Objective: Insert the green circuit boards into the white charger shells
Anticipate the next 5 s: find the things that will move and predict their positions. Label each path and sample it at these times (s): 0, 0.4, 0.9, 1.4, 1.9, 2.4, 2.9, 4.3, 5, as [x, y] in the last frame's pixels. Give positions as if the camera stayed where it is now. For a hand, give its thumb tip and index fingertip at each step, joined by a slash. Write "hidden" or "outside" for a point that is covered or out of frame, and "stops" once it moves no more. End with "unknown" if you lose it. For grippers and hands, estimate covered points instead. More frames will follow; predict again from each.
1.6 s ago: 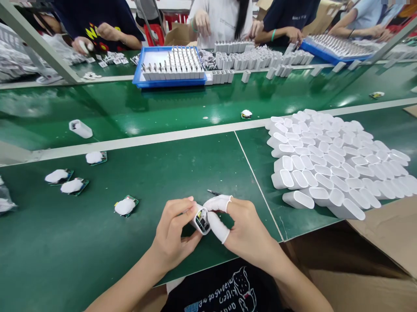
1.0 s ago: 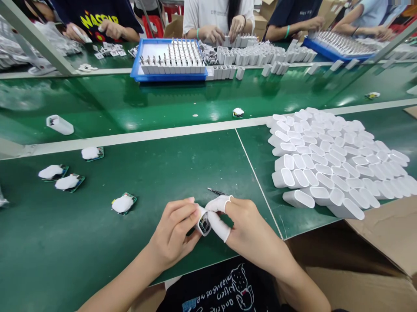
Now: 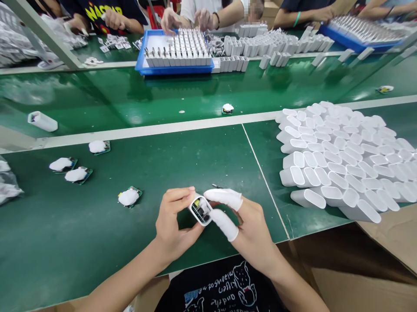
white charger shell: [201, 210] [201, 213] [198, 218] [201, 201] [226, 105] [212, 108] stops
white charger shell: hidden hidden hidden hidden hidden [293, 179] [190, 194] [186, 227] [186, 240]
green circuit board: [227, 108] [227, 108] [227, 108] [227, 108] [227, 108] [227, 108] [149, 105] [195, 252] [179, 260]
left hand: [203, 208]/[197, 199] [203, 212]/[197, 205] [208, 218]/[198, 208] [198, 200]/[192, 182] [198, 196]/[204, 184] [202, 196]/[212, 187] [195, 200]/[197, 191] [197, 230]/[186, 199] [200, 244]/[194, 207]
right hand: [211, 210]/[199, 197] [201, 228]/[202, 204] [204, 224]/[209, 208] [199, 191]/[197, 184] [217, 100]/[222, 94] [308, 176]/[308, 187] [149, 129]/[155, 128] [204, 285]/[192, 237] [180, 290]/[182, 252]

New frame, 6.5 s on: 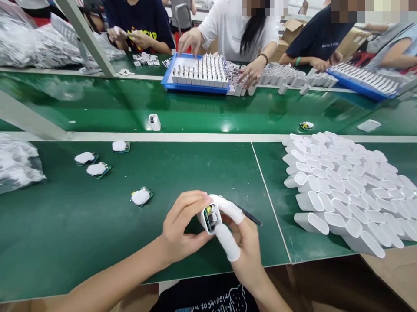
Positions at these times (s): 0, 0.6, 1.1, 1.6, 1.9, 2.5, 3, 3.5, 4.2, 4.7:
white charger shell: [208, 218] [209, 216] [214, 214] [212, 217] [208, 210] [186, 219] [196, 260] [201, 284] [150, 246] [134, 234]
left hand: [215, 218]/[214, 200] [212, 218]/[218, 206] [214, 216]/[218, 202] [214, 222]/[217, 206] [215, 216]/[215, 196] [218, 224]/[214, 206] [193, 196]/[200, 187] [191, 193]/[200, 194] [209, 260]/[218, 226] [199, 235]/[214, 212]
right hand: [213, 224]/[212, 200] [224, 211]/[210, 207] [221, 208]/[210, 202] [214, 217]/[208, 203] [209, 225]/[214, 199] [214, 207]/[206, 198] unknown

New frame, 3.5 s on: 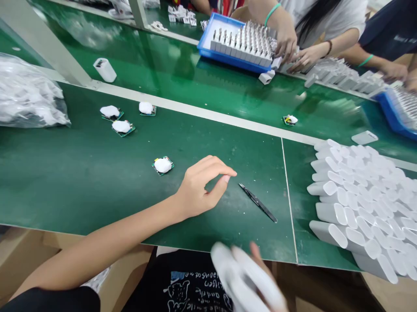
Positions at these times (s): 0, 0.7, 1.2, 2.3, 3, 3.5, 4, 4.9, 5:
white charger shell: [225, 264] hidden hidden [197, 52] stops
white charger shell: hidden hidden hidden [318, 189] [228, 197] [226, 196] [236, 200] [242, 210] [243, 212]
green circuit board: [290, 120] [290, 120] [290, 120] [290, 120] [242, 100] [251, 142] [337, 186] hidden hidden
left hand: [227, 176]/[236, 179] [244, 247]/[265, 216] [240, 220]/[254, 201] [241, 214]/[247, 212] [226, 208]/[231, 187] [233, 210]/[241, 187] [243, 215]/[240, 185] [245, 219]/[257, 188] [245, 220]/[258, 189]
right hand: [212, 283]/[207, 257] [234, 216]/[237, 223] [244, 191]/[235, 182] [312, 192]/[316, 196] [232, 109]/[234, 103] [239, 152]/[238, 143] [292, 192]/[285, 164] [276, 259]/[284, 223] [268, 257]/[276, 222]

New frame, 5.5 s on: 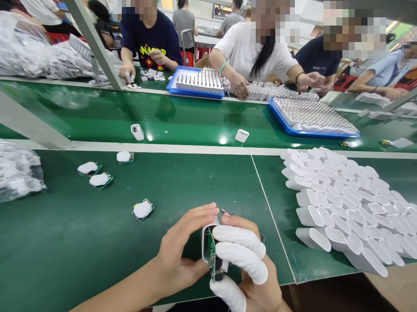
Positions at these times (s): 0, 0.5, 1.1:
white charger shell: [209, 243] [209, 241] [209, 234]
green circuit board: [215, 257] [225, 256] [207, 240]
left hand: [216, 248]/[218, 218] [211, 243]/[216, 217] [217, 237]/[213, 218]
right hand: [213, 279]/[215, 248] [216, 280]/[213, 246] [206, 246]/[207, 202]

